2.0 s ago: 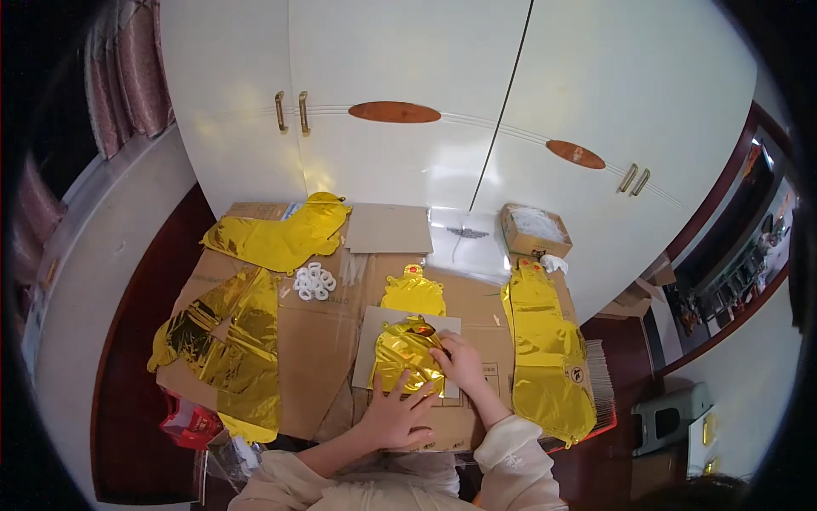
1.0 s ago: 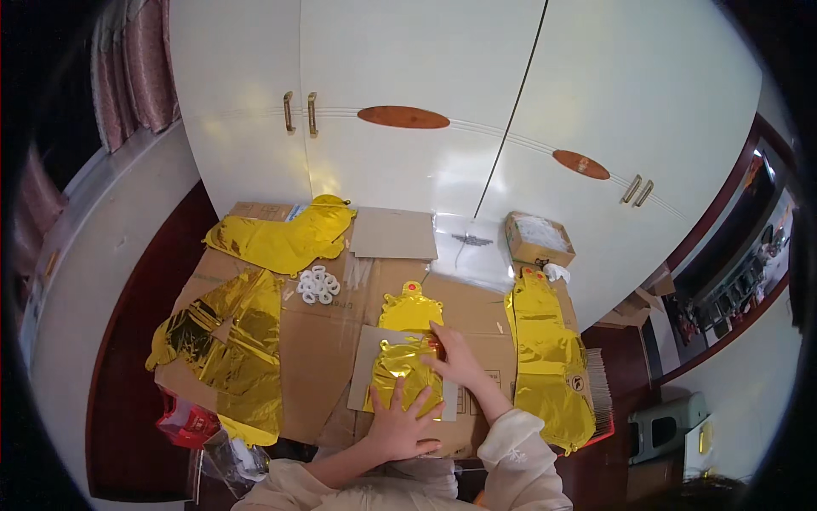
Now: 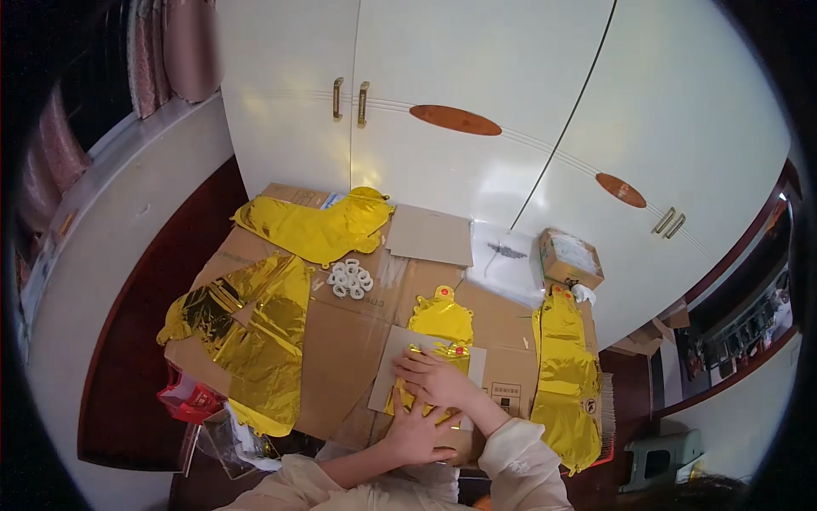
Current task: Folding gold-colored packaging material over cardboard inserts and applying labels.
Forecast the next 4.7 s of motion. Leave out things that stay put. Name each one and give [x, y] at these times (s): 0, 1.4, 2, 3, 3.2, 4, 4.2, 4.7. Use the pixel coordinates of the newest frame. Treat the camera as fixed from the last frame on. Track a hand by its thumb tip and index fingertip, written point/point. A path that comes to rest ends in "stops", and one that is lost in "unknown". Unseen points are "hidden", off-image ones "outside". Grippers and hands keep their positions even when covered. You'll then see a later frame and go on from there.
grey cardboard insert: [428, 376] [428, 376] [427, 375] [511, 337] [513, 363] [521, 364] stops
left hand: [457, 454]/[459, 414] [452, 452]/[458, 412] [452, 452]/[449, 401] [449, 466]/[451, 420] stops
right hand: [407, 391]/[395, 372] [442, 384]/[452, 342] [455, 396]/[474, 353] [556, 326]/[555, 327] [556, 351]/[563, 343] [477, 408]/[465, 396] [471, 421]/[459, 408] [467, 424]/[459, 408]

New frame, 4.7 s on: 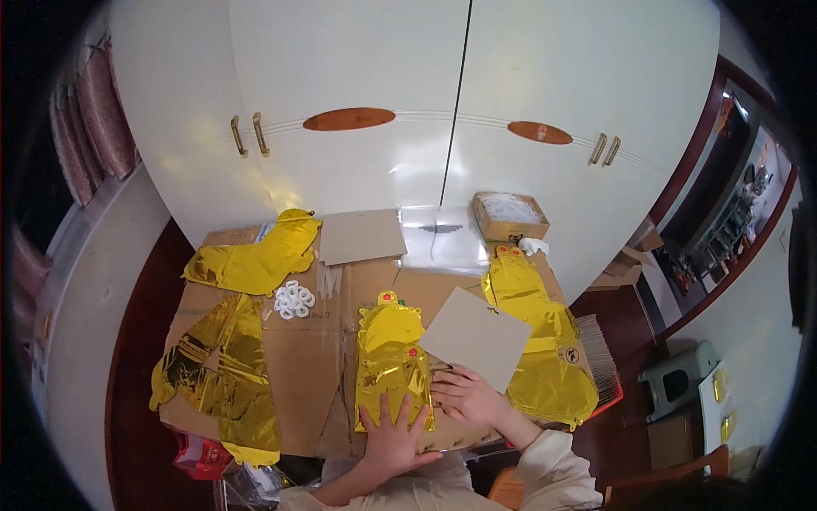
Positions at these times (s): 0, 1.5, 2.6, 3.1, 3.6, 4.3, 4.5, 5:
left hand: [441, 457]/[425, 409] [442, 452]/[430, 407] [438, 447]/[421, 406] [400, 452]/[376, 423] [402, 452]/[386, 418] stops
right hand: [445, 407]/[431, 394] [390, 359]/[383, 349] [372, 364]/[357, 351] [372, 365]/[356, 350] [372, 355]/[370, 344] [365, 344]/[370, 340] [364, 345]/[370, 339] [364, 387]/[362, 340]

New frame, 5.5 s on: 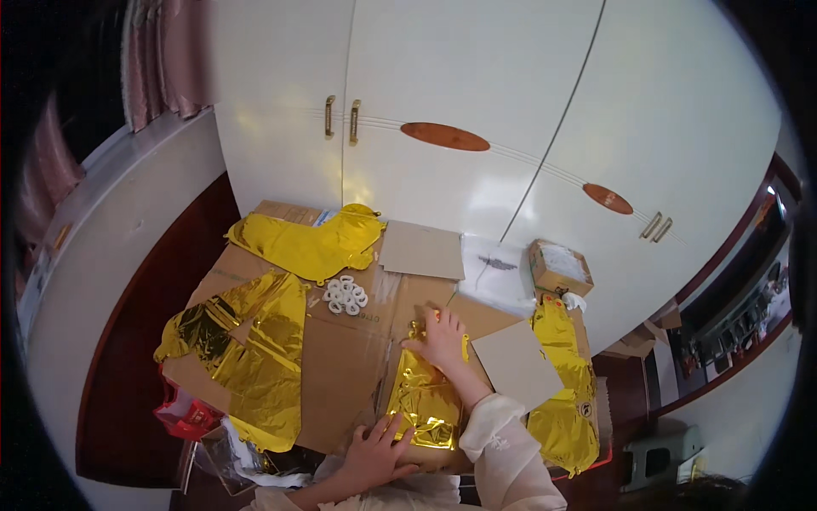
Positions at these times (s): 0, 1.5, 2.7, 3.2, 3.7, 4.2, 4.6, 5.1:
gold foil crown balloon: [429, 383] [431, 378] [435, 352] [433, 350] [428, 390] [427, 399] [426, 401] [427, 407]
grey cardboard insert: [516, 368] [413, 452] [411, 417] stops
left hand: [416, 468]/[410, 432] [370, 445]/[363, 410] [422, 449]/[434, 414] [425, 448]/[437, 414] [425, 448]/[435, 415] [425, 447]/[429, 408] [418, 442]/[422, 415] [424, 403]/[429, 373]
right hand: [405, 347]/[428, 307] [425, 499]/[410, 480] [452, 355]/[459, 338] [445, 352]/[446, 345] [444, 399]/[440, 392] [445, 417]/[440, 408] [441, 424]/[438, 412] [439, 424]/[439, 413]

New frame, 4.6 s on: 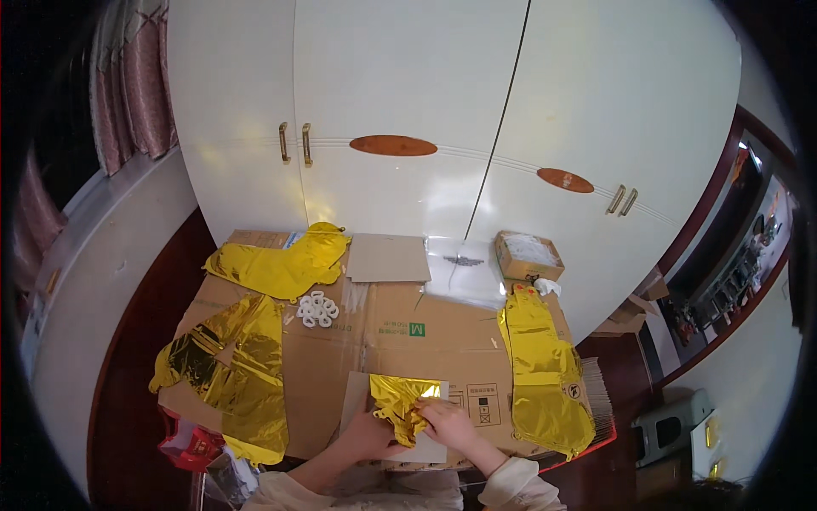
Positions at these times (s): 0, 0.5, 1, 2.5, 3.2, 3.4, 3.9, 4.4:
gold foil crown balloon: [405, 400] [406, 406] [405, 408] [404, 418] stops
grey cardboard insert: [394, 418] [394, 418] [394, 418] [393, 421] [432, 451] [516, 446] [513, 403] [513, 403]
left hand: [405, 442]/[406, 415] [406, 403]/[407, 373] [410, 415]/[410, 383] [406, 404]/[421, 382] [411, 417]/[424, 393] [411, 419]/[425, 393] [408, 415]/[423, 392] [411, 413]/[421, 388]
right hand: [426, 422]/[421, 410] [425, 422]/[423, 411] [419, 400]/[418, 381] [415, 448]/[417, 411] [482, 470]/[472, 460] [558, 448]/[557, 442] [497, 446]/[496, 428] [408, 441]/[412, 418]

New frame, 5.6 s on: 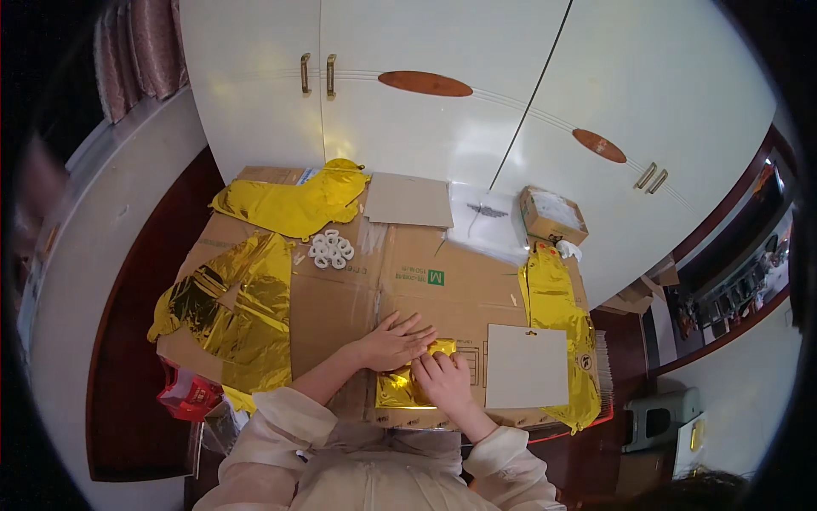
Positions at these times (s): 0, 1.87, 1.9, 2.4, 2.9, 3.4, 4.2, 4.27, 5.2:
gold foil crown balloon: [414, 374] [414, 372] [413, 372] [415, 375] [413, 376] [411, 415] [393, 376] [389, 372] [406, 392]
grey cardboard insert: [527, 367] [527, 367] [527, 367] [527, 367] [527, 367] [527, 367] [527, 369] [520, 370] [411, 393]
left hand: [423, 353]/[433, 335] [419, 374]/[435, 347] [419, 374]/[433, 347] [420, 377]/[433, 346] [388, 378]/[402, 352] [376, 439]/[390, 410] [367, 382]/[374, 374] [361, 380]/[368, 372] [387, 397]/[392, 392]
right hand: [421, 373]/[416, 360] [428, 395]/[425, 380] [430, 388]/[430, 371] [438, 368]/[446, 340] [440, 377]/[446, 346] [439, 443]/[428, 410] [507, 393]/[509, 368] [500, 398]/[501, 373] [440, 391]/[440, 361]

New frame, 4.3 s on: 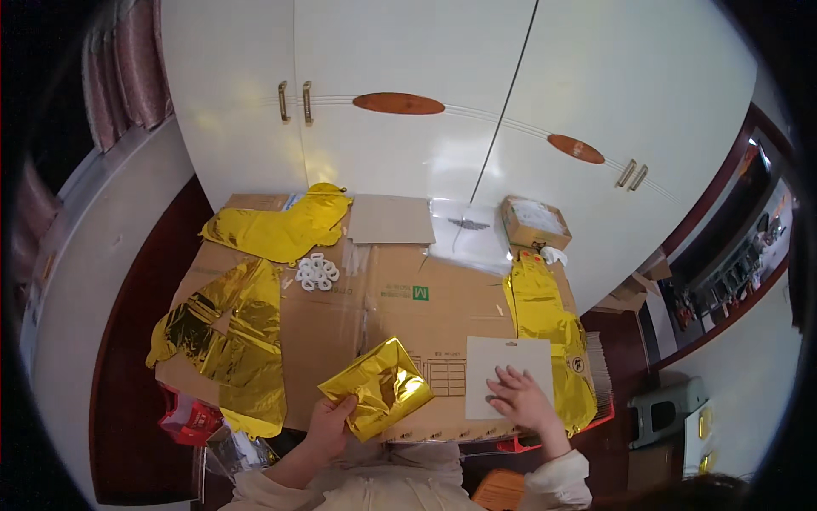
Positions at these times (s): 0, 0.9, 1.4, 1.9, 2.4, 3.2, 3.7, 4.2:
gold foil crown balloon: [378, 388] [397, 407] [396, 406] [398, 405] [399, 407] [401, 403] [397, 406] [397, 431]
grey cardboard insert: [509, 377] [401, 407] [407, 404] [409, 405] [411, 407] [405, 406] [403, 408] [404, 433]
left hand: [352, 397]/[358, 389] [379, 412]/[384, 408] [375, 412]/[381, 405] [377, 395]/[371, 376] [376, 399]/[358, 384] [412, 442]/[382, 398] [397, 450]/[370, 403] [358, 456]/[344, 442]
right hand: [492, 406]/[491, 382] [429, 403]/[427, 374] [404, 404]/[398, 373] [400, 406]/[399, 369] [399, 419]/[395, 369] [403, 421]/[394, 369] [404, 417]/[395, 363] [409, 441]/[380, 392]

